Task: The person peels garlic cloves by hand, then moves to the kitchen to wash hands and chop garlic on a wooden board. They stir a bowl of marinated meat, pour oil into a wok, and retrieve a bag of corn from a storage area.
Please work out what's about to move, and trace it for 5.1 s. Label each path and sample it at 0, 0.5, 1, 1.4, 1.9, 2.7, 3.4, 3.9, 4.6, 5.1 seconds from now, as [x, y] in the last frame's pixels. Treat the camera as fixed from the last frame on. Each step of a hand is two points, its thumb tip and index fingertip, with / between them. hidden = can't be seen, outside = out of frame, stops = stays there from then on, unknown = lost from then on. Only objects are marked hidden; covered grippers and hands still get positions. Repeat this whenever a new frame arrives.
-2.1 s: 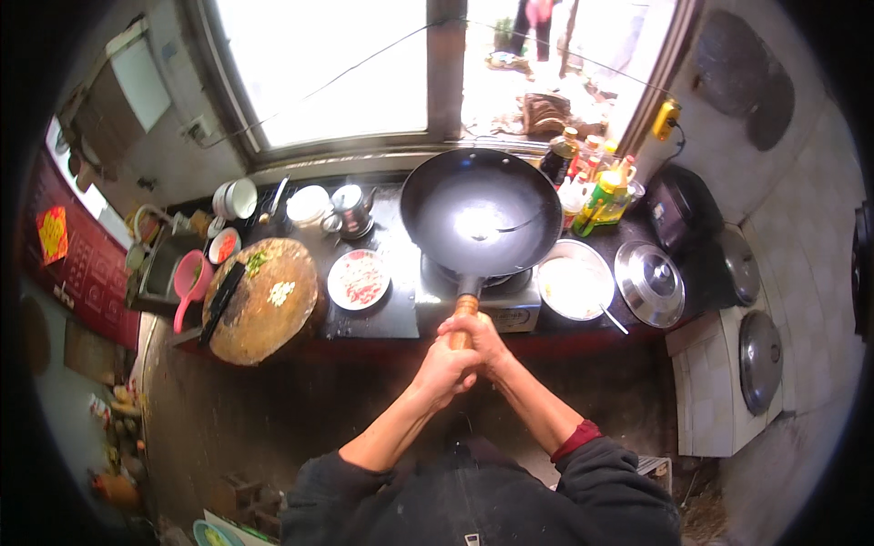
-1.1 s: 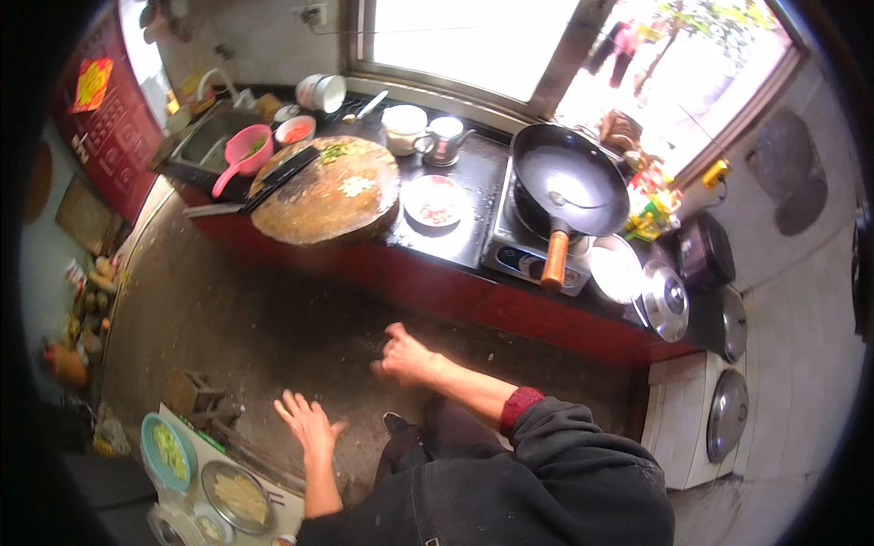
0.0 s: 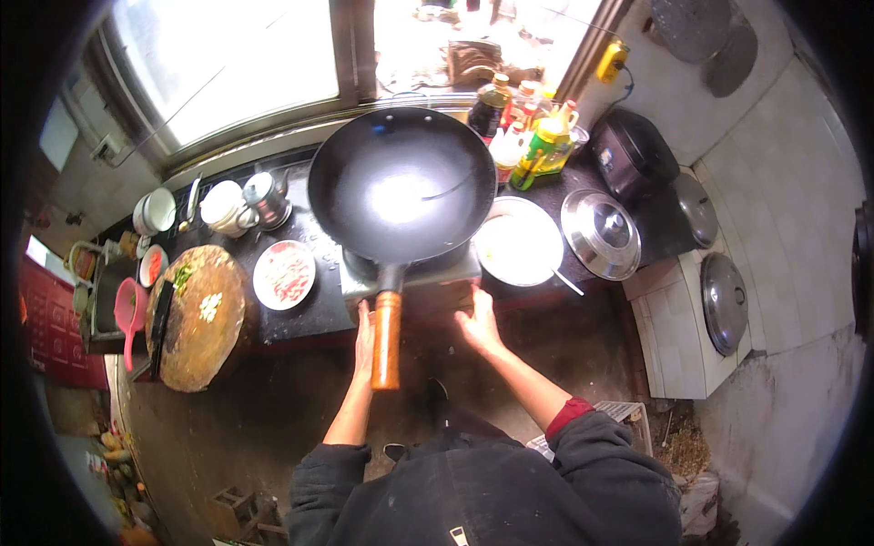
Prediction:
steel mixing bowl: [518, 242] [518, 242] [518, 242] [513, 245] [503, 248] [563, 230] [587, 221] stops
shiny steel lid with knob: [601, 233] [601, 233] [601, 233] [601, 233] [605, 243] [656, 248] [660, 234] stops
wire skimmer strainer: [527, 251] [527, 251] [527, 251] [527, 251] [527, 251] [527, 251] [527, 251] [595, 221] [563, 248] [343, 478]
left hand: [367, 316]/[374, 311] [370, 307]/[360, 303] [470, 339]/[476, 358] [486, 289]/[479, 291] [476, 298]/[460, 290] [531, 271]/[518, 264] [561, 253]/[547, 253] [563, 258]/[564, 273] [541, 325]/[542, 322] [362, 492]/[345, 500]
right hand: [457, 314]/[475, 283] [452, 317]/[461, 288] [587, 291]/[585, 284] [609, 244]/[612, 239] [610, 240]/[611, 233] [667, 246]/[670, 240] [662, 233]/[663, 232] [600, 260]/[599, 270] [581, 294]/[586, 309] [410, 477]/[429, 480]

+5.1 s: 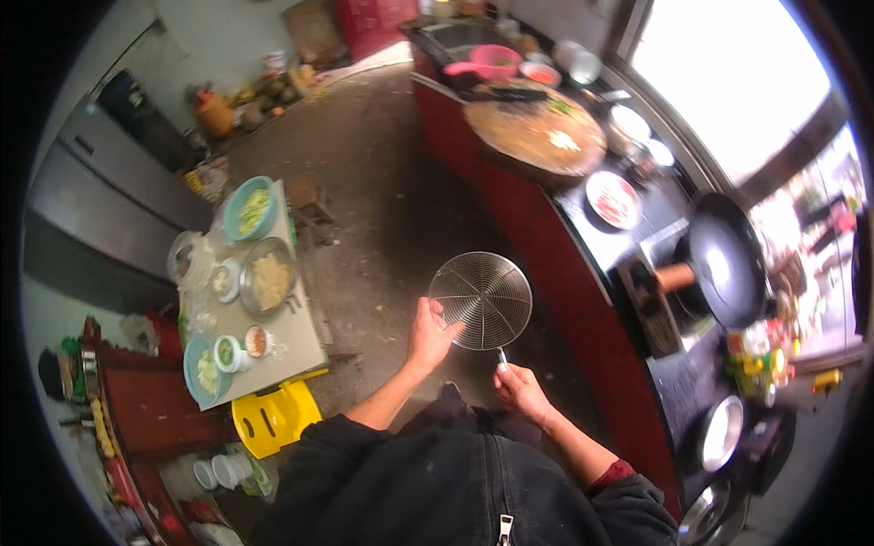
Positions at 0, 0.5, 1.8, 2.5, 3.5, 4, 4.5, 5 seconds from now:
wire skimmer strainer: [479, 300] [409, 136] [460, 15] outside outside outside outside outside
left hand: [463, 323]/[440, 308] [327, 164]/[326, 175] [367, 19]/[363, 31] outside outside outside outside outside
right hand: [502, 365]/[500, 385] [427, 169]/[424, 182] [452, 22]/[452, 29] outside outside outside outside outside

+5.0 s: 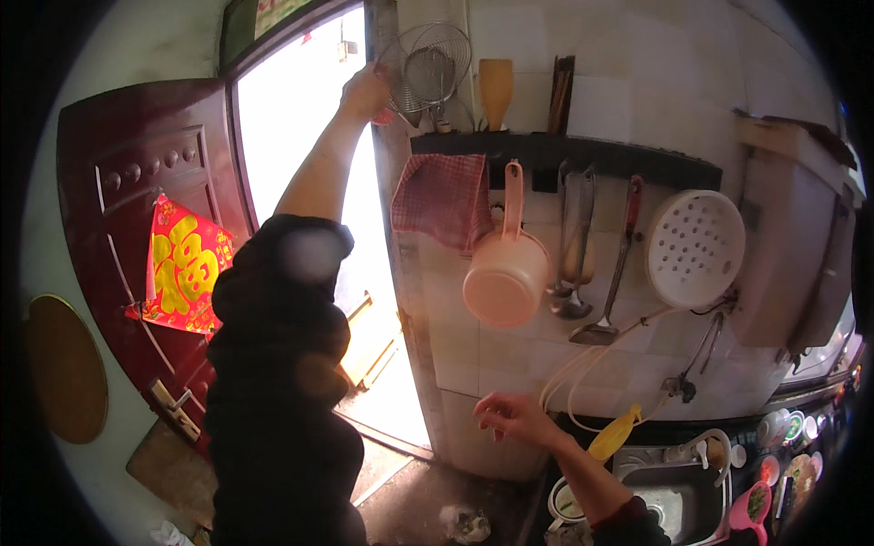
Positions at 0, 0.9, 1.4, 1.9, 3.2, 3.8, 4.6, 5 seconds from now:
left hand: [388, 79]/[382, 72] [506, 431]/[510, 421] outside outside outside [713, 513]/[709, 512] outside unknown
right hand: [486, 417]/[481, 413] outside unknown

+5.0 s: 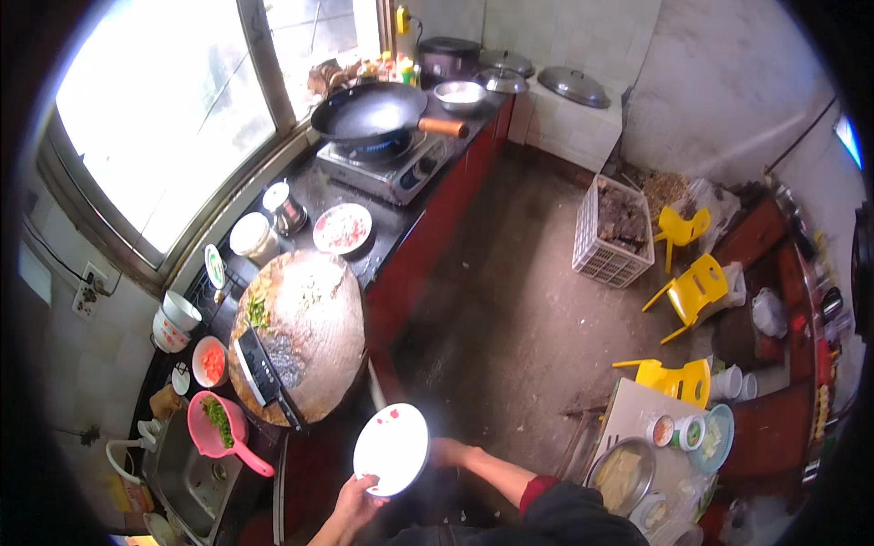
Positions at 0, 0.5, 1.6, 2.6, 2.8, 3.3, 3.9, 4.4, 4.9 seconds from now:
red cabinet door with silver edge: [381, 386] [349, 402] hidden hidden hidden hidden hidden hidden hidden
white dish with red flower pattern: [391, 449] [465, 318] [450, 150] [452, 127] stops
bunch of white shredded vegetables: hidden hidden [458, 106] [454, 118] [458, 112] [457, 109] [460, 120] [456, 89] [459, 76]
left hand: [376, 478]/[380, 469] [441, 341]/[438, 332] [455, 162]/[446, 164] [464, 116]/[450, 125] [465, 115]/[455, 119] [466, 114]/[458, 117] [454, 112]/[453, 124] [459, 85]/[454, 89] [464, 71]/[458, 74]
right hand: [420, 452]/[414, 449] [544, 384]/[544, 383] [527, 137]/[525, 142] [461, 121]/[452, 124] [468, 112]/[459, 116] [467, 106]/[458, 111] [458, 117]/[455, 125] [462, 86]/[456, 90] [465, 69]/[458, 75]

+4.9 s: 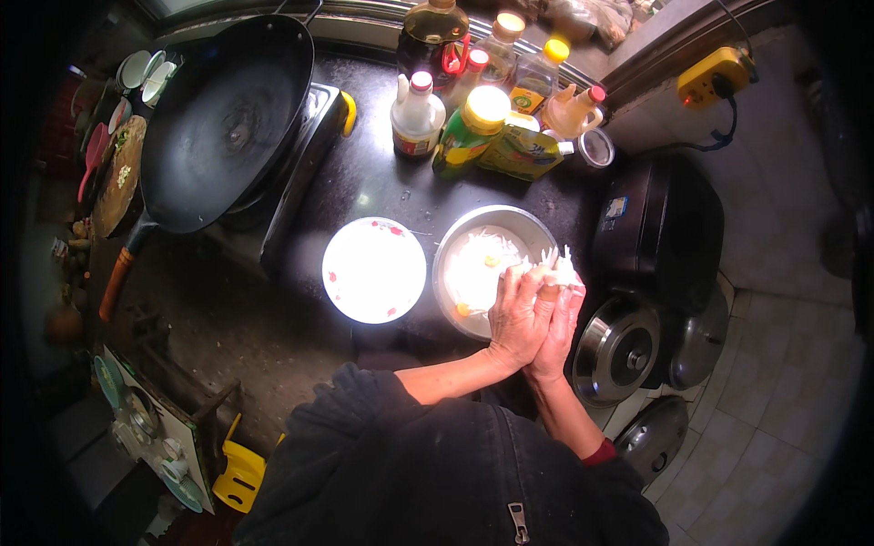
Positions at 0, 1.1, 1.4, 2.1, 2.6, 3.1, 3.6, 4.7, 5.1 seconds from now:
bunch of white shredded vegetables: [546, 273] [372, 281] stops
left hand: [556, 290]/[549, 271] [357, 267]/[356, 260] [459, 280]/[459, 277] [467, 305]/[474, 274] [510, 282]/[506, 263] [476, 278]/[476, 258] [366, 273]/[369, 253] [477, 281]/[471, 281] [475, 256]/[485, 264]
right hand: [568, 293]/[558, 271] [394, 272]/[378, 252] [504, 266]/[498, 255] [484, 297]/[486, 278] [514, 273]/[506, 264] [482, 276]/[479, 259] [381, 288]/[379, 256] [479, 277]/[470, 275] [510, 275]/[498, 267]

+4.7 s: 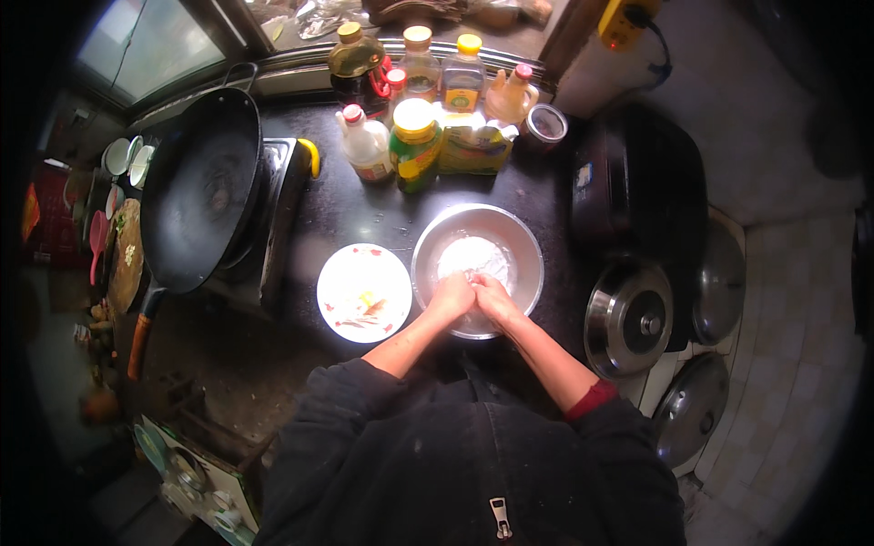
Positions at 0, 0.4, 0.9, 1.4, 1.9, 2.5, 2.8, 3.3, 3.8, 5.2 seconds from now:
left hand: [468, 283]/[464, 284] [457, 259]/[469, 265] [412, 289]/[412, 280] [458, 307]/[460, 303] [453, 334]/[455, 325] [349, 285]/[347, 277] [413, 284]/[414, 277] [412, 297]/[411, 285] [415, 307]/[417, 297] [387, 344]/[389, 329]
right hand: [468, 278]/[461, 279] [487, 268]/[477, 263] [483, 263]/[477, 245] [480, 310]/[473, 305] [487, 340]/[482, 328] [399, 284]/[396, 274] [467, 251]/[464, 236] [472, 319]/[474, 317] [478, 293]/[484, 287] [450, 326]/[454, 315]

